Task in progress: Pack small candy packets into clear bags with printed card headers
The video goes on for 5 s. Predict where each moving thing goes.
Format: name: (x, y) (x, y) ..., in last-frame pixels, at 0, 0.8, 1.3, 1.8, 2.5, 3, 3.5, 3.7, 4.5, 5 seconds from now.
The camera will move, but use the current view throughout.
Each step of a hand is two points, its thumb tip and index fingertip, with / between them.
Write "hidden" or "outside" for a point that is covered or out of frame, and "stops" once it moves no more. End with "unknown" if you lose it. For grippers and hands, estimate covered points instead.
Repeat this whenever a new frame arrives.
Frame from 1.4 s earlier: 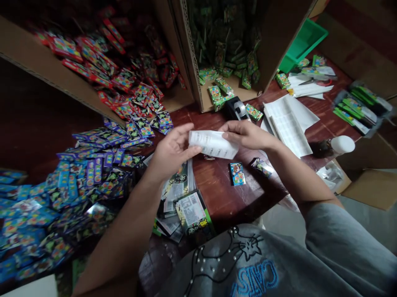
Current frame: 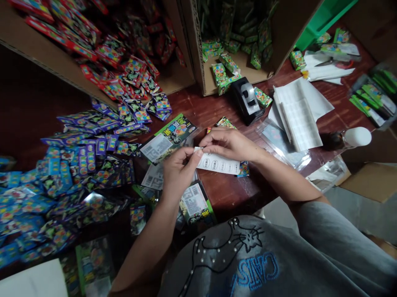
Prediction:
clear candy bag with green printed card: (197, 207) (191, 215) (174, 263) (169, 281) (173, 255) (192, 273) (193, 292) outside outside outside
folded white label sheet: (218, 163) (207, 179) (205, 188) stops
left hand: (200, 151)/(200, 155) (179, 195)/(182, 192) (179, 221)/(179, 214) (175, 225)/(176, 221) unknown
right hand: (202, 153)/(203, 151) (209, 179)/(202, 165) (186, 215)/(166, 193) (181, 219)/(150, 218) (202, 195)/(210, 161) (206, 211)/(196, 186) (203, 214)/(197, 174) (201, 219)/(197, 169) (212, 234)/(203, 220) (193, 231)/(191, 224)

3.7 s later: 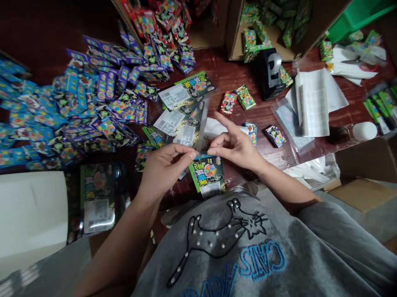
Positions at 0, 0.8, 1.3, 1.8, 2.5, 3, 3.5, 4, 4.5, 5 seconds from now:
clear candy bag with green printed card: (208, 175) (211, 175) (199, 185) (79, 200) (85, 201) stops
clear candy bag with green printed card: (186, 91) (186, 91) (186, 91) (186, 91) (189, 85) (177, 96) (172, 166) (175, 176) (169, 173) (152, 160)
left hand: (196, 153)/(195, 153) (201, 163)/(200, 160) (192, 167)/(192, 162) (127, 217)/(86, 211) (193, 87)/(183, 73) (175, 107)/(177, 102) (165, 172)/(169, 167) (173, 169)/(170, 159) (177, 180)/(174, 163) (151, 166)/(159, 165)
right hand: (208, 154)/(213, 113) (219, 162)/(213, 150) (198, 164)/(197, 161) (77, 167)/(79, 163) (187, 91)/(180, 78) (194, 107)/(196, 74) (166, 159)/(166, 136) (163, 162)/(160, 146) (172, 178)/(175, 172) (167, 168)/(172, 154)

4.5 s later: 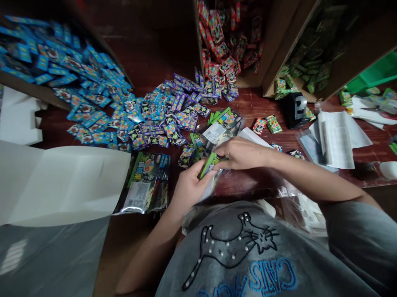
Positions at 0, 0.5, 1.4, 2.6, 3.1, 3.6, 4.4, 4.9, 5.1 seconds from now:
clear candy bag with green printed card: (210, 169) (199, 157) (219, 177) stops
red candy packet: (259, 125) (259, 125) (259, 125) (259, 125) (262, 123) (303, 128) (301, 173) (302, 181) (311, 178)
green candy packet: (274, 124) (274, 124) (274, 124) (274, 124) (273, 123) (306, 168) (312, 182) (324, 175) (329, 179)
blue candy packet: hidden hidden hidden (255, 178) (269, 169) stops
left hand: (217, 175)/(214, 162) (200, 160)/(201, 162) (166, 98)/(138, 90) (252, 188)/(256, 167) (261, 133)/(265, 113) (296, 143)/(312, 115) (291, 190)/(295, 163) (285, 181)/(300, 169) (282, 193)/(298, 165)
right hand: (215, 171)/(217, 168) (208, 165)/(211, 156) (176, 122)/(186, 106) (276, 175)/(271, 158) (271, 132)/(268, 113) (302, 170)/(297, 166) (293, 187)/(295, 162) (307, 176)/(312, 174) (302, 188)/(309, 166)

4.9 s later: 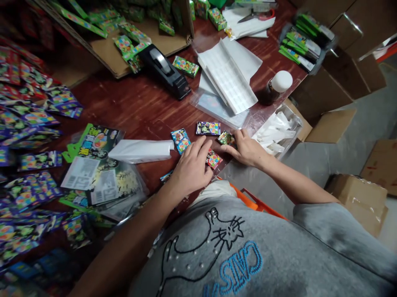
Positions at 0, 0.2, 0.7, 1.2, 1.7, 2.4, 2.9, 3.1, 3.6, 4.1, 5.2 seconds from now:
clear candy bag with green printed card: (134, 223) (134, 223) (156, 212) (160, 211) (161, 210) (158, 205) (168, 204) (168, 202) (167, 199) (169, 196) (172, 192)
red candy packet: (213, 159) (211, 158) (195, 174) (183, 169) (183, 169) (183, 169) hidden hidden hidden hidden (170, 183)
green candy packet: (226, 139) (224, 146) (207, 155) (184, 166) (184, 166) (184, 166) (184, 166) (184, 166) (184, 166) (184, 166) (165, 186)
blue candy packet: (166, 177) (166, 177) (166, 177) (169, 196) (167, 195) (162, 197) (166, 196) hidden hidden hidden hidden
purple candy packet: hidden hidden (185, 177) (186, 187) (185, 186) (184, 189) (183, 186) (181, 187) (178, 187) (178, 186) hidden
left hand: (209, 164)/(213, 142) (209, 180)/(201, 146) (165, 224)/(160, 204) (169, 218)/(147, 202) (171, 217)/(148, 198) (166, 211)/(143, 196) (169, 216)/(151, 199) (172, 211)/(156, 194) (171, 209)/(154, 191) (174, 205)/(154, 189) (176, 201)/(156, 185)
right hand: (222, 144)/(231, 133) (223, 161)/(219, 132) (202, 191)/(181, 168) (184, 202)/(166, 185) (185, 202)/(161, 185) (183, 201)/(155, 184) (198, 193)/(171, 173) (194, 193)/(163, 175) (192, 186)/(159, 172) (188, 196)/(160, 173) (192, 193)/(166, 174)

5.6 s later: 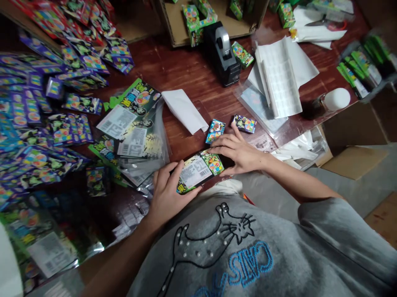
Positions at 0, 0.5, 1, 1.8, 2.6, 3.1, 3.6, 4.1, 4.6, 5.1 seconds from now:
folded white label sheet: (185, 111) (185, 111) (185, 111) (185, 111) (179, 109) (160, 109) (154, 118) (165, 116) (160, 104) (165, 105)
clear candy bag with green printed card: (194, 174) (180, 161) (179, 177) (172, 178) (172, 168) (172, 168) (172, 168) (172, 168) (172, 168) (174, 175)
green candy packet: (213, 162) (184, 148) hidden hidden hidden hidden hidden hidden hidden hidden
left hand: (197, 183)/(186, 159) (192, 175)/(159, 148) (160, 166)/(154, 152) (143, 156)/(147, 157) (165, 107)/(148, 69) (137, 89)/(134, 90) (119, 85)/(125, 96) (133, 82)/(138, 94) (124, 110)/(94, 92) (148, 158)/(154, 154)
right hand: (219, 178)/(205, 152) (203, 175)/(182, 141) (175, 156)/(167, 144) (148, 151)/(162, 151) (187, 106)/(193, 102) (166, 91)/(170, 73) (149, 49)/(175, 88) (145, 51)/(154, 60) (142, 62)/(166, 81) (157, 156)/(133, 138)

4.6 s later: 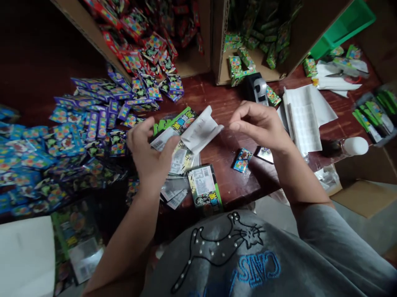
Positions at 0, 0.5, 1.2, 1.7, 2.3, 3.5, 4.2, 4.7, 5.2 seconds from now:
clear candy bag with green printed card: (79, 244) (79, 244) (79, 244) (79, 244) (79, 244) (79, 244) (79, 244) (56, 292) outside
clear candy bag with green printed card: (205, 187) (205, 195) (179, 191) (194, 187) (193, 220) (181, 241) (162, 260) (103, 236) (90, 263)
stack of filled candy bags: (104, 236) (104, 236) (104, 236) (104, 236) (104, 236) (104, 236) (104, 236) (116, 242) (129, 249)
left hand: (181, 138)/(161, 122) (190, 179)/(192, 174) (155, 190)/(133, 180) (190, 221)/(172, 202) (167, 211)/(164, 203) (151, 236)/(153, 229) (114, 275)/(118, 262) (124, 264)/(99, 279) (117, 287)/outside
right hand: (228, 125)/(229, 128) (199, 179)/(185, 163) (218, 182)/(230, 140) (208, 176)/(228, 142) (191, 198)/(188, 164) (166, 223)/(161, 188) (126, 267)/(122, 264) (67, 222)/(66, 216) (11, 280)/(58, 226)

